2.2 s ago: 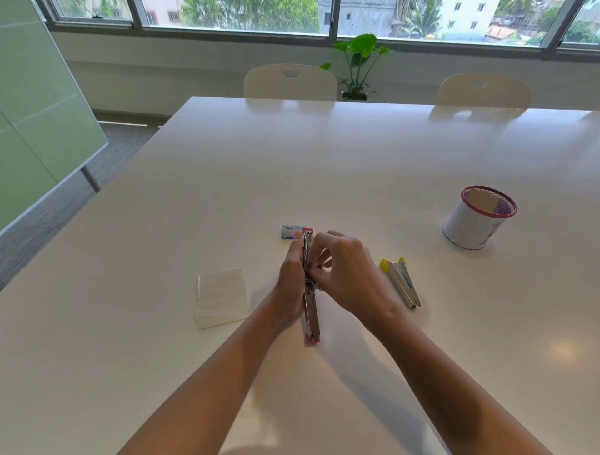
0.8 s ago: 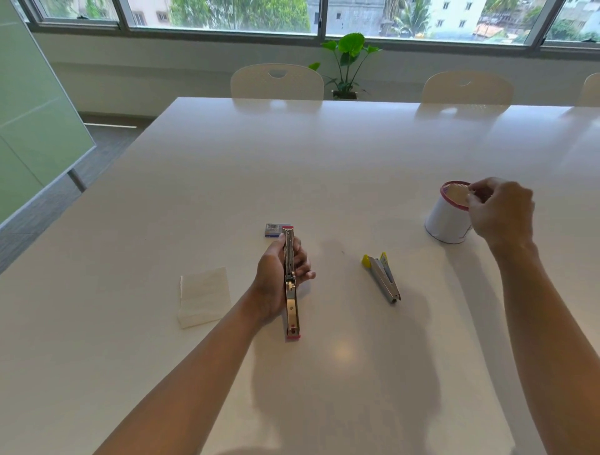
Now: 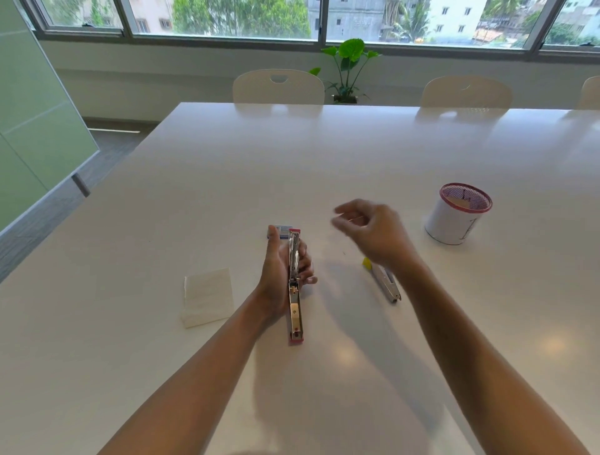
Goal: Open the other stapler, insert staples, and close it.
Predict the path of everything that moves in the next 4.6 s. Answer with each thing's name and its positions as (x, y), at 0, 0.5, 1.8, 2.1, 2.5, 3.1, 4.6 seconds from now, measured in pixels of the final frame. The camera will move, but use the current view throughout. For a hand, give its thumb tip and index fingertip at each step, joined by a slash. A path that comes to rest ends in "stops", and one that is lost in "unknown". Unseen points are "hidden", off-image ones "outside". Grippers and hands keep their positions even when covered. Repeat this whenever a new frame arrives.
pink and silver stapler: (294, 286) (296, 290) (319, 303) stops
small blue staple box: (280, 232) (280, 232) (280, 232) (280, 232) (277, 230) (278, 232) (263, 231)
left hand: (273, 224)/(302, 256) (283, 228)/(319, 249) (263, 229)/(259, 219) (272, 237)/(266, 218) (272, 235)/(269, 224) (269, 236)/(270, 224) (263, 238)/(263, 221)
right hand: (332, 220)/(335, 214) (304, 232)/(302, 238) (316, 250)/(315, 253) (319, 223)/(316, 226) (293, 234)/(291, 238) (282, 229)/(292, 242) (264, 232)/(276, 227)

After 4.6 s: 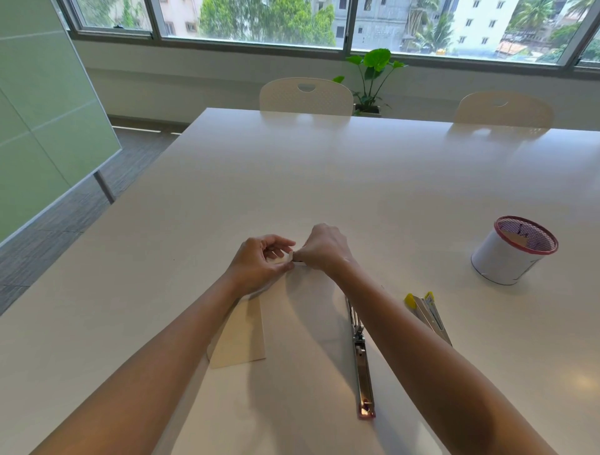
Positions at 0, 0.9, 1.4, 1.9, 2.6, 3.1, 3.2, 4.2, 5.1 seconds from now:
small blue staple box: (296, 259) (301, 260) (308, 259) (315, 259) stops
left hand: (294, 265)/(295, 245) (295, 265)/(294, 245) (298, 262)/(294, 246) (295, 265)/(294, 246) (298, 267)/(295, 249) (297, 263)/(296, 256) (297, 263)/(297, 256) (298, 264)/(299, 254) (294, 241)/(292, 255)
right hand: (296, 258)/(310, 254) (302, 252)/(296, 254) (289, 255)/(296, 253) (304, 240)/(305, 246) (323, 232)/(321, 242) (330, 268)/(336, 252) (330, 264)/(335, 250) (317, 267)/(322, 250) (340, 269)/(362, 277)

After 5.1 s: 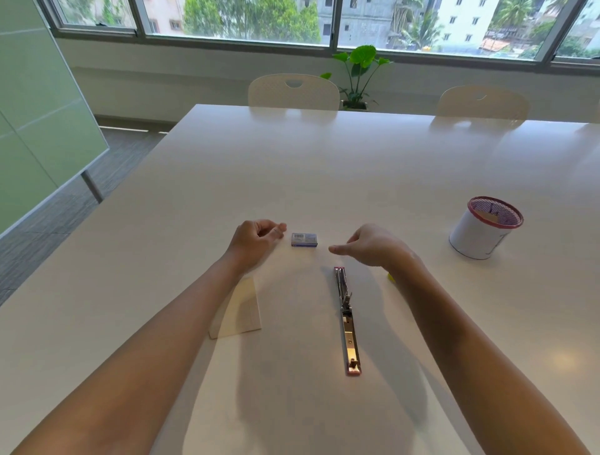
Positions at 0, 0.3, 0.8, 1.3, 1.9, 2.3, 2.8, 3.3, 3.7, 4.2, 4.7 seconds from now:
pink and silver stapler: (347, 317) (346, 316) (347, 319) (343, 299) (320, 306) stops
small strip of staples: hidden hidden hidden hidden (363, 266) (354, 259) (342, 253) (334, 255) (334, 259) (327, 265) (328, 268)
left hand: (284, 224)/(283, 237) (289, 229)/(287, 228) (331, 263)/(332, 253) (338, 258)/(357, 290) (322, 261)/(341, 275) (324, 268)/(347, 272) (323, 267)/(350, 273) (320, 262)/(345, 282) (320, 262)/(345, 271) (319, 262)/(343, 287) (320, 262)/(345, 281)
right hand: (328, 248)/(349, 256) (328, 278)/(356, 276) (337, 280)/(356, 287) (346, 258)/(363, 280) (365, 251)/(342, 258) (362, 262)/(342, 254) (351, 254)/(340, 252) (334, 255)/(333, 257) (341, 259)/(338, 255) (334, 268)/(330, 264) (333, 273)/(329, 270)

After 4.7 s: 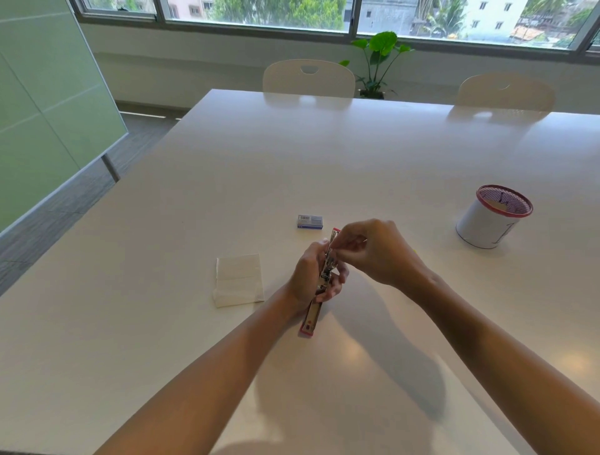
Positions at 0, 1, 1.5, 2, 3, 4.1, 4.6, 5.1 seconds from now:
pink and silver stapler: (322, 283) (322, 284) (323, 283) (325, 283) (324, 287) (324, 279) (336, 256) (338, 265)
left hand: (324, 241)/(347, 260) (326, 242)/(351, 264) (347, 258)/(356, 250) (342, 250)/(355, 250) (331, 242)/(355, 254) (321, 244)/(338, 243) (326, 234)/(352, 247) (349, 241)/(361, 257)
right hand: (336, 251)/(332, 248) (347, 248)/(335, 251) (365, 229)/(347, 239) (368, 223)/(351, 228) (373, 223)/(355, 227) (320, 308)/(315, 294) (336, 238)/(344, 228) (343, 227)/(339, 240)

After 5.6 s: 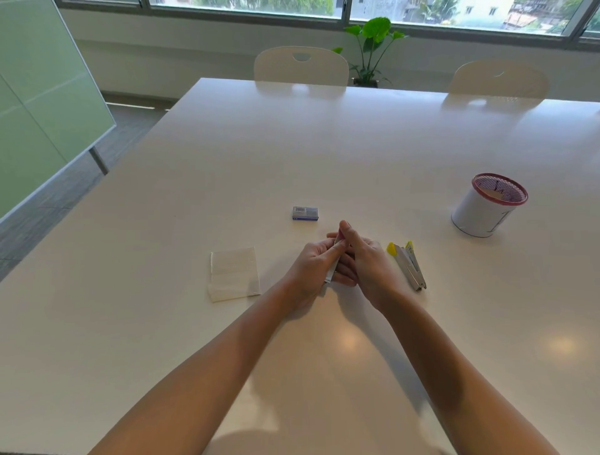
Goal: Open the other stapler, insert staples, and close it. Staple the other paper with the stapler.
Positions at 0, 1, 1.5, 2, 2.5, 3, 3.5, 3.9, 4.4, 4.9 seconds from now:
pink and silver stapler: (335, 258) (337, 259) (335, 248) (351, 247) (354, 249) (343, 262) (359, 260) (366, 256) (369, 248) (358, 260)
beige paper: (234, 274) (234, 274) (234, 274) (234, 274) (234, 274) (241, 278) (297, 259) (329, 241) (326, 252) (325, 249)
left hand: (345, 241)/(358, 252) (347, 242)/(357, 255) (343, 245)/(344, 245) (337, 254)/(328, 241) (243, 269)/(238, 237) (234, 289)/(230, 254) (294, 253)/(294, 242) (318, 235)/(322, 236) (305, 243)/(320, 244) (323, 249)/(326, 247)
right hand: (340, 223)/(324, 241) (342, 225)/(326, 241) (338, 229)/(341, 237) (365, 229)/(355, 236) (360, 229)/(350, 238) (341, 237)/(327, 249) (356, 215)/(335, 237) (331, 242)/(335, 228) (333, 247)/(338, 242) (348, 258)/(331, 251)

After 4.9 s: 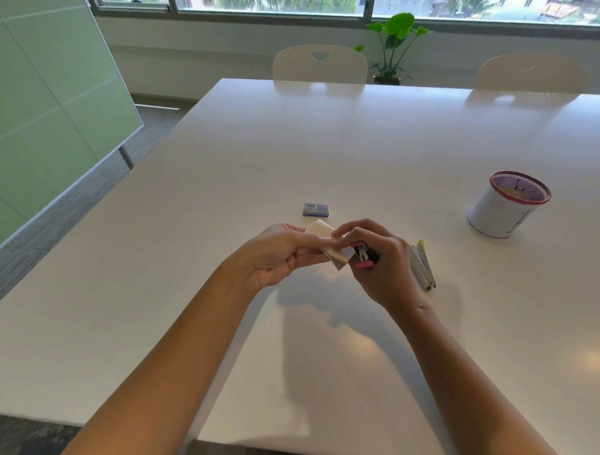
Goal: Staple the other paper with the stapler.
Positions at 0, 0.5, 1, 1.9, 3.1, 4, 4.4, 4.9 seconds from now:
pink and silver stapler: (364, 256) (384, 235) (373, 235) (381, 254) (353, 277) (346, 276) (350, 268) (348, 267)
beige paper: (330, 243) (325, 234) (328, 238) (320, 243) (331, 231) (334, 232) (337, 236) (341, 234)
left hand: (329, 243)/(333, 242) (318, 239)/(323, 228) (327, 240)/(331, 227) (313, 218)/(317, 222) (330, 232)/(316, 229) (336, 240)/(324, 235) (342, 242)/(329, 237) (343, 234)/(330, 237)
right hand: (355, 254)/(337, 246) (354, 231)/(347, 225) (336, 233)/(340, 237) (351, 233)/(348, 238) (340, 247)/(327, 260) (347, 240)/(325, 251) (349, 234)/(326, 244) (345, 233)/(331, 248)

